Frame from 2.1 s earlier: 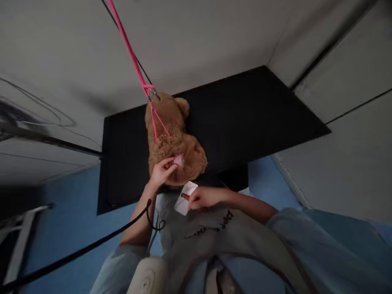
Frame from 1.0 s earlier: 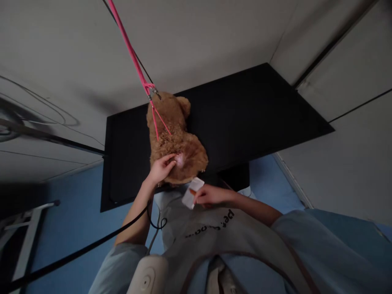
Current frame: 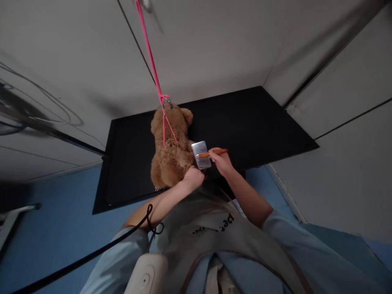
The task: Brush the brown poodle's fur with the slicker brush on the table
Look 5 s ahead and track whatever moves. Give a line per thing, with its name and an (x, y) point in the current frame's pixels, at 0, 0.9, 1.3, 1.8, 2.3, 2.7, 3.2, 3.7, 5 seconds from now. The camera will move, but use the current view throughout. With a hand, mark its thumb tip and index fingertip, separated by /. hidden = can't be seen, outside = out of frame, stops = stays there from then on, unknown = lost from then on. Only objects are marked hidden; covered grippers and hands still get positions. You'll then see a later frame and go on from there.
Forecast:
slicker brush with orange handle: (203, 155) (189, 162) (191, 163) (203, 145) (176, 140) (167, 140) (166, 134) (164, 153) (164, 132)
left hand: (200, 177)/(199, 178) (185, 180)/(190, 174) (179, 171)/(182, 169) (172, 179)/(175, 178) (172, 181)/(179, 169) (175, 181)/(181, 174) (174, 183)/(180, 176) (176, 182)/(182, 172) (189, 176)/(192, 176)
right hand: (208, 152)/(209, 153) (200, 146)/(202, 148) (204, 149)/(206, 151) (198, 145)/(200, 147) (178, 136)/(178, 135) (171, 140)/(171, 139) (169, 141)/(169, 139) (167, 141)/(168, 141) (167, 138)/(169, 137)

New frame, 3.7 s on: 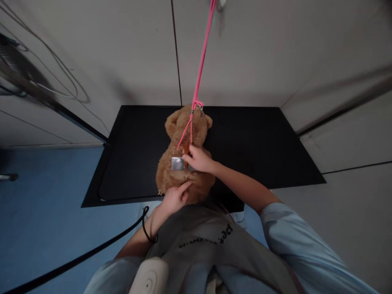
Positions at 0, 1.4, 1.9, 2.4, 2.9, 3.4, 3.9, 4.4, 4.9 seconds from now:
slicker brush with orange handle: (182, 162) (187, 140) (198, 144) (210, 160) (199, 170) (216, 140) (216, 161) (203, 165) (219, 143)
left hand: (184, 192)/(191, 182) (198, 188)/(200, 188) (196, 191)/(200, 186) (189, 174)/(188, 169) (195, 177)/(186, 170) (198, 181)/(187, 172) (198, 182)/(187, 172) stops
right hand: (187, 149)/(188, 149) (189, 147)/(191, 146) (197, 151)/(199, 150) (215, 151)/(215, 150) (208, 151)/(208, 149) (212, 148)/(214, 147) (217, 153)/(219, 153) (213, 154)/(214, 153) (213, 150)/(215, 150)

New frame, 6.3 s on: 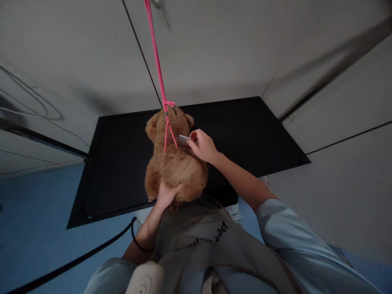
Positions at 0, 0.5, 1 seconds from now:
slicker brush with orange handle: (187, 140) (188, 158) (172, 171)
right hand: (185, 148)/(186, 147) (183, 152)/(186, 152) (173, 157)/(176, 154)

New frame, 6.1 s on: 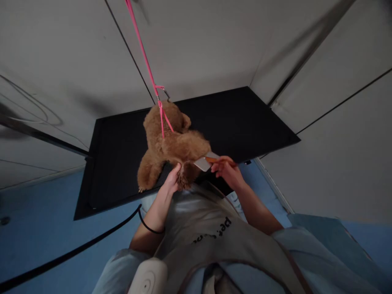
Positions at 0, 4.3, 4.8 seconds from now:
slicker brush with orange handle: (208, 161) (205, 166) (212, 173)
left hand: (181, 164)/(188, 163) (194, 161)/(198, 161) (192, 162)/(194, 161)
right hand: (226, 158)/(220, 159) (213, 172)/(209, 174) (216, 175)/(215, 180)

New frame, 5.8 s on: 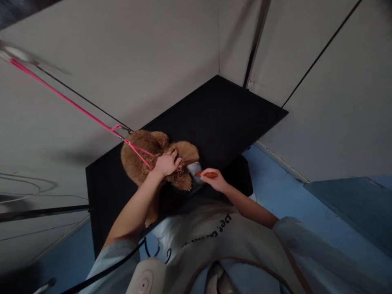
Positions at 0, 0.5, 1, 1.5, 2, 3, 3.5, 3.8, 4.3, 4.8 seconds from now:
slicker brush with orange handle: (197, 173) (192, 150) (205, 139) (181, 163) (175, 173) (178, 165) (180, 161) (181, 154) (187, 146) (180, 152)
brown poodle: (153, 163) (151, 160) (150, 158) (143, 164) (139, 169) (140, 167) stops
left hand: (181, 158)/(179, 155) (181, 166)/(172, 158) (180, 169)/(170, 163) (173, 179)/(166, 170) (172, 183)/(165, 160) (173, 175)/(167, 157) (176, 173)/(169, 158) (176, 172)/(170, 158) (175, 168)/(168, 154) (177, 168)/(163, 149)
right hand: (199, 172)/(200, 173) (203, 146)/(203, 148) (204, 141)/(204, 143) (186, 154)/(189, 156) (182, 158)/(184, 161) (185, 152)/(188, 155) (187, 150)/(189, 152) (188, 147)/(189, 150) (189, 145)/(190, 147) (184, 144)/(186, 146)

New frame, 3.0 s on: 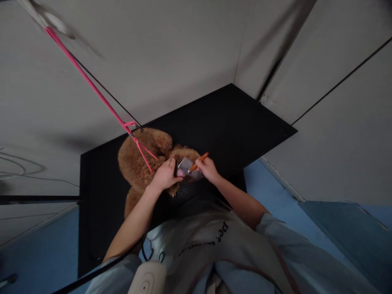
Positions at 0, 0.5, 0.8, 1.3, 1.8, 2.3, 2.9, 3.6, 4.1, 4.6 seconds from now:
slicker brush with orange handle: (190, 168) (193, 165) (195, 158) (202, 149) (193, 155) (192, 164) (191, 163) (212, 154) (187, 175) (191, 168)
brown poodle: (149, 163) (150, 161) (151, 160) (152, 161) (149, 161) (150, 161) (151, 161) (155, 161) stops
left hand: (181, 177)/(177, 158) (184, 175)/(180, 159) (185, 174)/(180, 159) (185, 170)/(179, 155) (186, 170)/(175, 149) (186, 171)/(179, 153) (186, 170)/(181, 159) (181, 158)/(176, 159) (180, 152)/(176, 156) (181, 150)/(178, 154)
right hand: (200, 156)/(201, 159) (203, 154)/(202, 156) (204, 152)/(203, 154) (204, 149)/(204, 151) (200, 147)/(200, 150) (199, 147)/(200, 150) (196, 148)/(198, 152) (215, 160)/(215, 161) (201, 174)/(202, 175) (198, 174)/(197, 174)

